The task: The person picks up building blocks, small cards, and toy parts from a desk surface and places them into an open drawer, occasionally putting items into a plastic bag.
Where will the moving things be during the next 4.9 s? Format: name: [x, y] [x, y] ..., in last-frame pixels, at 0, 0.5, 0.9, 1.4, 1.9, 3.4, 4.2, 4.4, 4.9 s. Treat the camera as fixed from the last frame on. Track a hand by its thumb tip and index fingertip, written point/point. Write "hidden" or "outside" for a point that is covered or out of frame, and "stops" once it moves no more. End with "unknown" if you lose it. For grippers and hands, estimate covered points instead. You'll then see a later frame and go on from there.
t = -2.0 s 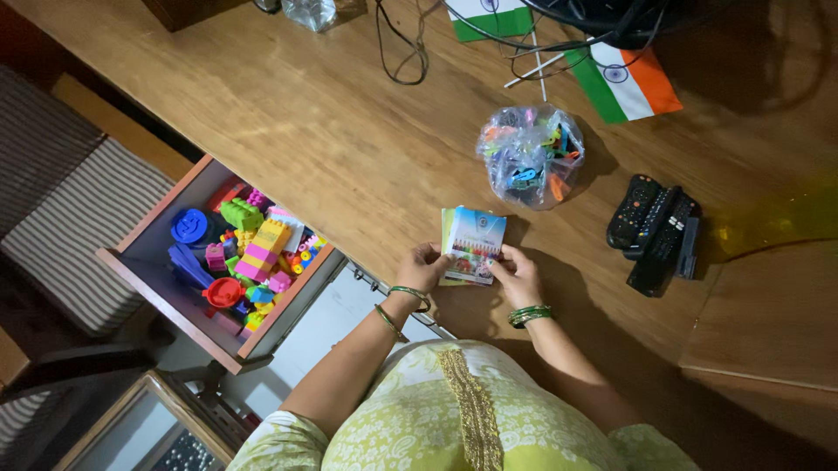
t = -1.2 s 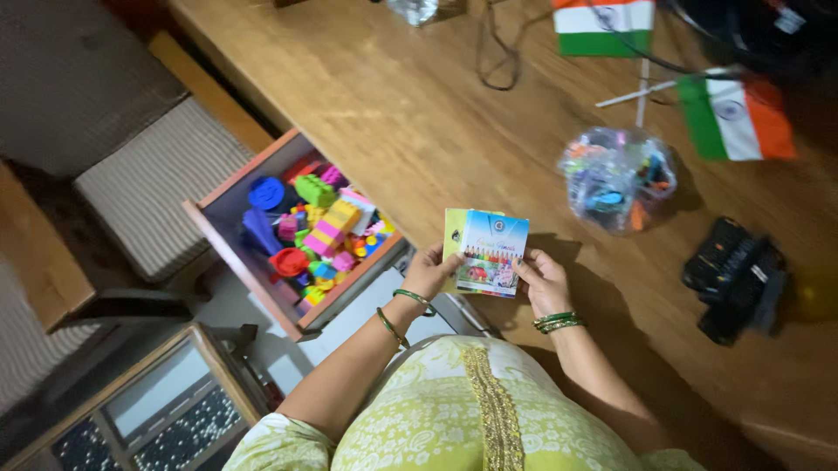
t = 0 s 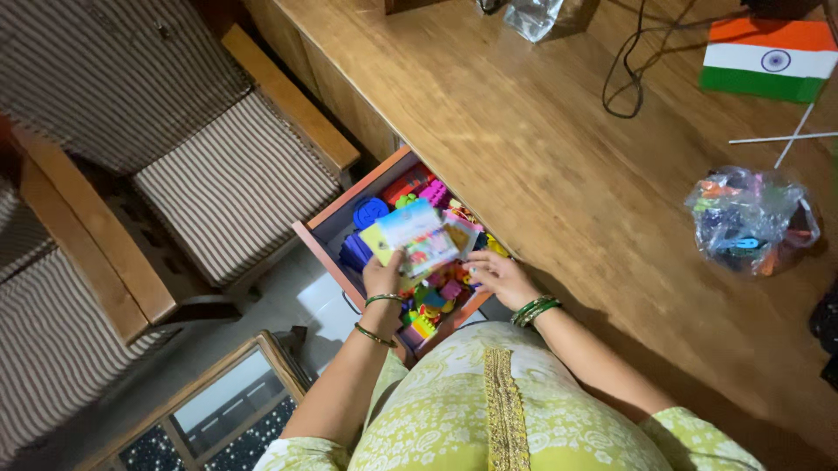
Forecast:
stack of small colourful cards: [412, 241] [434, 217] [454, 222] [461, 222] [464, 225] [473, 220] stops
clear plastic bag of toy parts: [750, 221] [750, 221] [750, 221] [750, 221] [750, 221] [750, 221] [742, 202] [741, 202] [754, 204]
left hand: [401, 251]/[400, 250] [428, 224]/[423, 222] [459, 219]/[452, 219] [474, 229]/[459, 223] [461, 231]/[439, 203] [547, 272]/[555, 250] [624, 286]/[634, 265] stops
right hand: [475, 271]/[470, 260] [480, 283]/[475, 276] [504, 296]/[498, 293] [508, 299]/[503, 293] [505, 302]/[501, 296] [559, 266]/[563, 252] [750, 223]/[789, 199] [754, 220]/[786, 196] [783, 212]/[792, 207]

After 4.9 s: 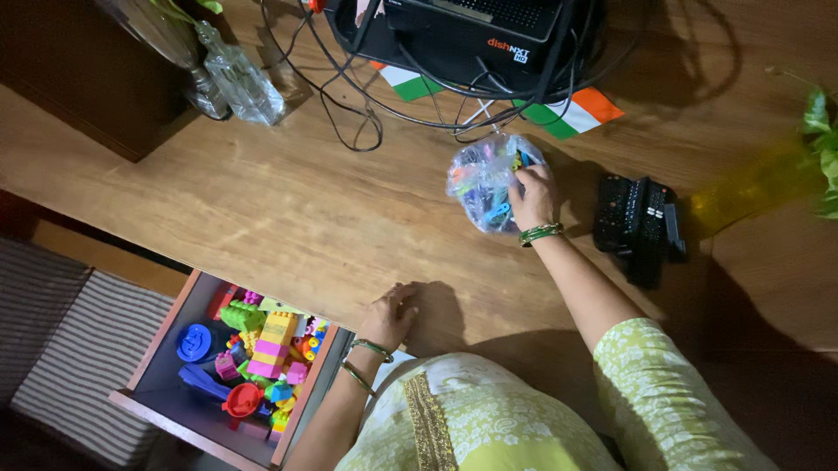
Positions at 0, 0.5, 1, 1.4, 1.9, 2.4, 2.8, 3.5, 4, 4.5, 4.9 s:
clear plastic bag of toy parts: [495, 183] [478, 174] [453, 196] [434, 237] [436, 254] [426, 261] [434, 268] [430, 286] [385, 314] [298, 327] [245, 331]
left hand: [413, 310]/[412, 287] [415, 309]/[415, 287] [418, 300]/[395, 259] [423, 290]/[390, 242] [405, 277]/[406, 282] [437, 313]/[394, 250] [431, 292]/[423, 271] [437, 316]/[397, 258] [388, 317]/[391, 309] [304, 317]/[315, 305] [231, 337]/[230, 323]
right hand: [511, 183]/[514, 175] [492, 167]/[495, 156] [450, 203]/[453, 195] [412, 277]/[408, 263] [442, 287]/[438, 265] [448, 274]/[449, 270] [444, 273]/[444, 268] [443, 288]/[428, 277] [362, 318]/[345, 308] [306, 302]/[292, 291] [306, 306]/[302, 290]

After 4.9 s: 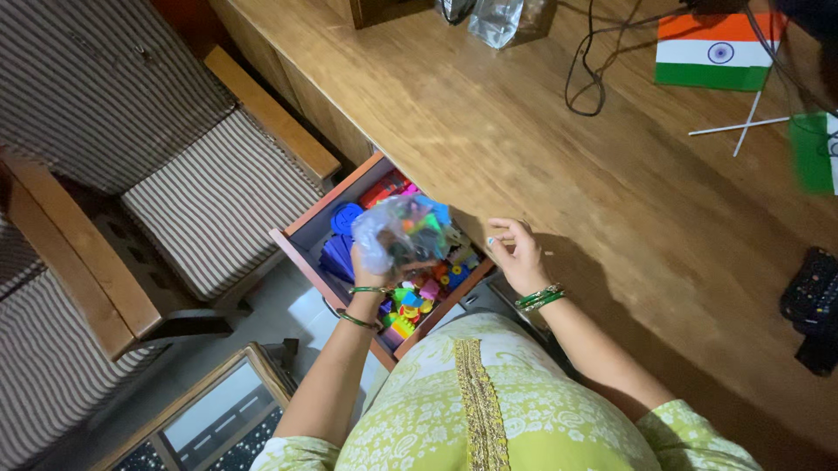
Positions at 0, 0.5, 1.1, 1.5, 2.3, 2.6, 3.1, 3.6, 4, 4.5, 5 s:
clear plastic bag of toy parts: [403, 235] [374, 252] [401, 295] [390, 297] [409, 304] [405, 298] [407, 294] [385, 302] stops
yellow and pink striped block stack: [417, 257] [417, 257] [417, 257] [412, 245] [405, 236] [407, 252] [412, 255] [415, 244] [416, 251] stops
round blue lidded tub: [346, 218] [346, 218] [346, 218] [346, 218] [346, 218] [346, 218] [346, 218] [352, 220] [354, 223] [357, 228] [342, 245]
left hand: [388, 235]/[390, 222] [366, 244]/[368, 236] [377, 296]/[377, 286] [357, 291]/[362, 265] [391, 306]/[398, 255] [394, 276]/[374, 239] [397, 275]/[381, 237] [354, 228]/[342, 202] [371, 243]/[345, 204] [363, 248]/[347, 211] [341, 248]/[329, 234]
right hand: [492, 239]/[493, 222] [452, 261]/[451, 243] [413, 316]/[409, 281] [406, 312]/[402, 263] [400, 264]/[397, 254] [396, 247]/[382, 217] [408, 254]/[401, 232] [402, 290]/[389, 253] [409, 322]/[400, 314] [415, 322]/[406, 313] [418, 321]/[409, 314]

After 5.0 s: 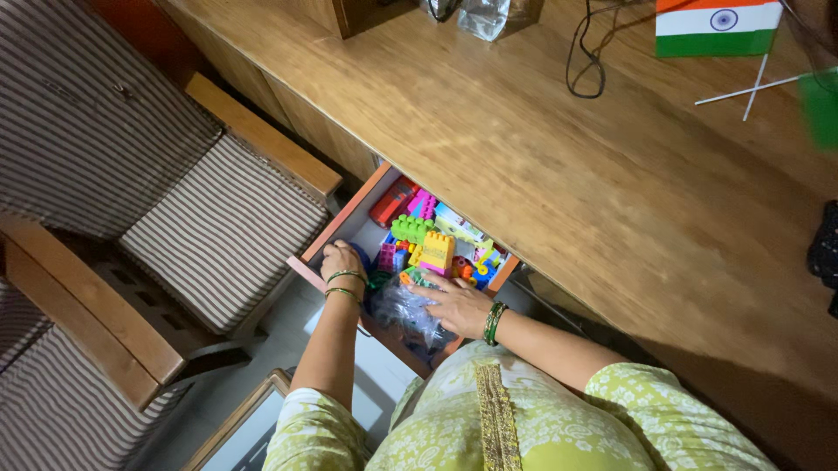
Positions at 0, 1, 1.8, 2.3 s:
clear plastic bag of toy parts: [410, 311] [429, 310] stops
yellow and pink striped block stack: [436, 253] [435, 249] [449, 263] [465, 259]
left hand: [353, 260]/[338, 248] [439, 323]/[426, 273] [449, 334]/[433, 275] [457, 308]/[442, 260]
right hand: [446, 324]/[435, 318] [438, 291]/[424, 269] [453, 279]/[449, 248] [528, 294]/[520, 270]

